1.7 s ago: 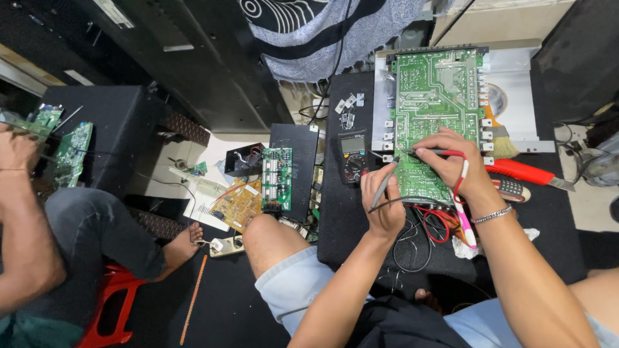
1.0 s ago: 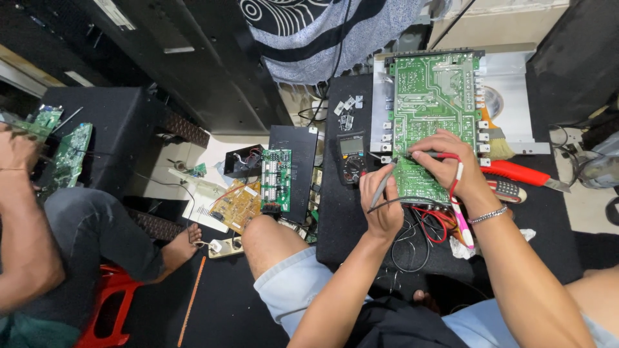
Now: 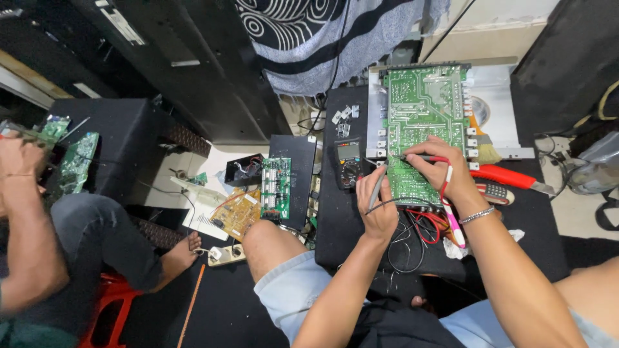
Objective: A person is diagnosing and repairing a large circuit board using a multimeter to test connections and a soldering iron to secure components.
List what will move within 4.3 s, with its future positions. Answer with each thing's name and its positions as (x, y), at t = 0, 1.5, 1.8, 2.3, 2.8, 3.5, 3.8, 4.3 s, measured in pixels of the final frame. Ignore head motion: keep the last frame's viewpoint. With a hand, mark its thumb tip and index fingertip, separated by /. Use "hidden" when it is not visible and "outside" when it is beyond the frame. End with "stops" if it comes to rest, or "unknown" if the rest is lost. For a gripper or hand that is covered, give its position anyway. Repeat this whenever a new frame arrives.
grey multimeter probe with black lead: (376, 189) (417, 231) (414, 253) (385, 239) (384, 223) stops
multimeter probe with red lead: (422, 157) (407, 231) (407, 231) (407, 231) (407, 231) (407, 231) (407, 231) (443, 188)
orange-handled paintbrush: (479, 136) (514, 95) (475, 121) (403, 148) (462, 117) (495, 121) (495, 133) (495, 133)
left hand: (382, 178)/(384, 167) (418, 221)/(423, 215) (420, 240)/(421, 236) (391, 230)/(392, 221) (390, 215)/(389, 205) (394, 218)/(393, 207) (393, 216)/(393, 206) (390, 215)/(390, 205)
right hand: (407, 156)/(405, 153) (513, 114)/(519, 99) (442, 132)/(453, 117) (398, 167)/(391, 157) (438, 132)/(434, 129) (498, 123)/(497, 113) (407, 206)/(403, 183) (450, 179)/(437, 162)

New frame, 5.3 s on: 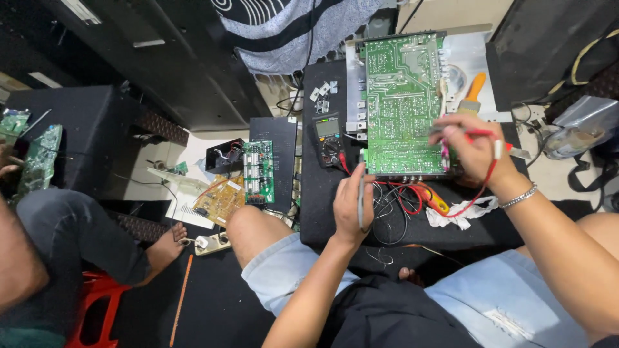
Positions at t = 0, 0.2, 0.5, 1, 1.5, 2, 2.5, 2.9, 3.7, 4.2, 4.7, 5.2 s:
grey multimeter probe with black lead: (361, 201) (379, 183) (387, 182) (387, 181) (387, 182) (385, 180) (386, 181) (384, 181) (384, 182) (383, 182) (375, 184) (374, 184)
multimeter probe with red lead: (455, 130) (446, 142) (438, 138) (434, 133) (439, 136) (443, 136) (440, 139) (443, 139) (438, 144) (439, 143) (446, 146) (439, 144)
pink and white toothbrush: (443, 118) (433, 104) stops
left hand: (369, 184)/(362, 166) (391, 174)/(386, 158) (402, 176)/(398, 160) (402, 175)/(400, 162) (401, 175)/(400, 163) (400, 173)/(399, 162) (401, 172)/(400, 162) (400, 172)/(399, 162) (400, 173)/(399, 163) (400, 173)/(399, 163) (391, 175)/(393, 169) (390, 175)/(391, 171)
right hand: (445, 130)/(436, 124) (430, 143)/(429, 141) (422, 147)/(424, 147) (422, 147)/(425, 150) (422, 146)/(425, 150) (423, 147)/(425, 149) (418, 148)/(419, 148) (421, 148)/(422, 149) (414, 150)/(415, 151) (415, 148)/(416, 152) (419, 153)/(426, 164) (415, 153)/(423, 164)

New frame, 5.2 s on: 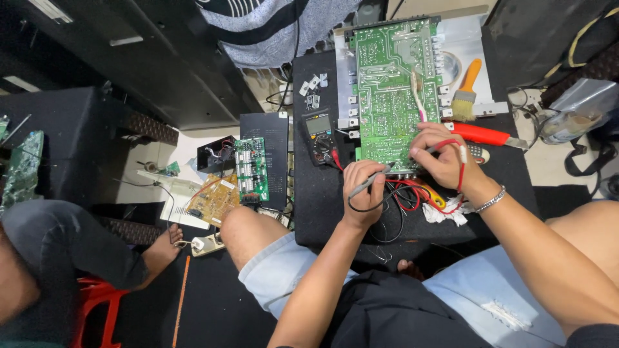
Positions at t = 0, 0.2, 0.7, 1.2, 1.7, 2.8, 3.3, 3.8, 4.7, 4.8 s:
right hand: (408, 149)/(417, 159) (408, 146)/(418, 157) (407, 148)/(416, 157) (406, 149)/(413, 157) (407, 147)/(416, 155) (407, 142)/(411, 145) (413, 144)/(417, 141) (408, 154)/(418, 158) stops

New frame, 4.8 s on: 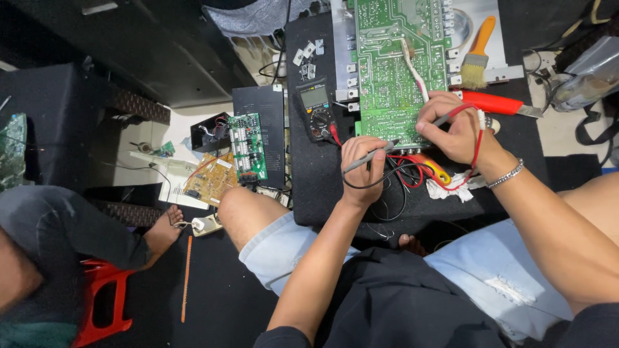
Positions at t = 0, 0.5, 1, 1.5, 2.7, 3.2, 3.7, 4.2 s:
multimeter probe with red lead: (440, 120) (443, 118) (444, 118) (445, 117) (448, 113) (446, 116) (459, 111) (485, 92)
right hand: (414, 124)/(423, 129) (417, 123)/(426, 128) (418, 122)/(427, 128) (419, 121)/(430, 128) (424, 119)/(432, 127) (422, 121)/(431, 128) (432, 110)/(437, 119) (468, 84)/(463, 86)

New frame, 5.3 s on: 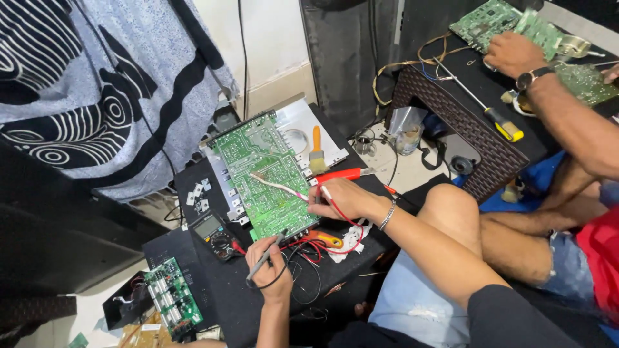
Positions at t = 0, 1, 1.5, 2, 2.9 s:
grey multimeter probe with black lead: (265, 256) (300, 241) (301, 241) (303, 245) (276, 232)
multimeter probe with red lead: (323, 191) (322, 192) (322, 193) (322, 189) (300, 198)
left hand: (272, 246)/(274, 239) (305, 228)/(303, 219) (304, 229)/(303, 221) (307, 228)/(306, 220) (284, 221)/(273, 207)
right hand: (308, 210)/(314, 210) (313, 204)/(317, 206) (313, 206)/(318, 208) (310, 205)/(311, 204) (287, 206)/(290, 202)

